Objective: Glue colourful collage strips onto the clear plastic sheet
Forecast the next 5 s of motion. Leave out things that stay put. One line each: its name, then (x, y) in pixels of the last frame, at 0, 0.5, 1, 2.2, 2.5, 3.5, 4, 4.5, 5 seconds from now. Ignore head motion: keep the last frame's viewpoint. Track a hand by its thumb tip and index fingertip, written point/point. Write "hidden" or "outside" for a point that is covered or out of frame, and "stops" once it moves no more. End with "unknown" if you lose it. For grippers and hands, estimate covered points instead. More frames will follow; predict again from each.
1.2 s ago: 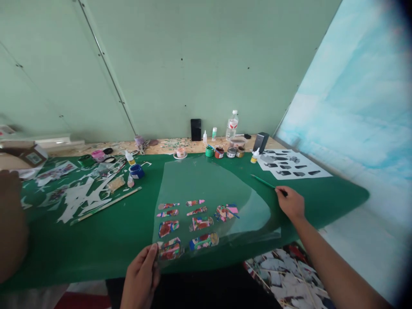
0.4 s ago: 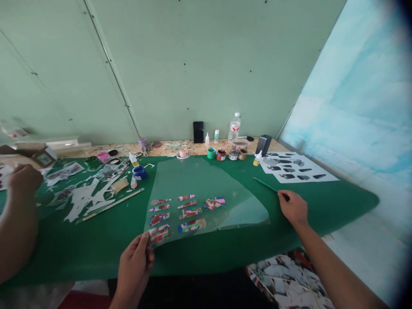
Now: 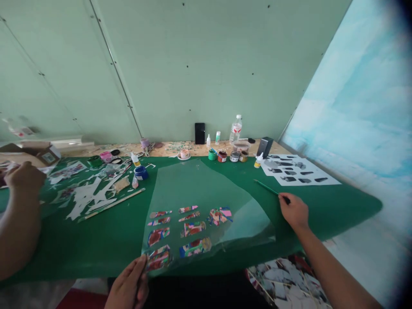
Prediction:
clear plastic sheet with colourful collage strips: (200, 212) (211, 204) (209, 198) stops
thin green paintbrush: (271, 190) (275, 191) (207, 251) (176, 272) (177, 268) (189, 242) stops
left hand: (150, 255)/(147, 274) (164, 238)/(166, 245) (203, 278)/(204, 266) (188, 266)/(189, 269) (189, 256)/(192, 254) (187, 250)/(188, 234) (188, 246)/(185, 234) (188, 247)/(188, 236) (189, 247)/(188, 236)
right hand: (281, 198)/(280, 196) (284, 196)/(283, 196) (227, 265)/(225, 267) (211, 264)/(211, 262) (210, 248)/(208, 242) (193, 230)/(194, 241) (191, 227)/(191, 238) (190, 227)/(194, 245) (190, 228)/(197, 247)

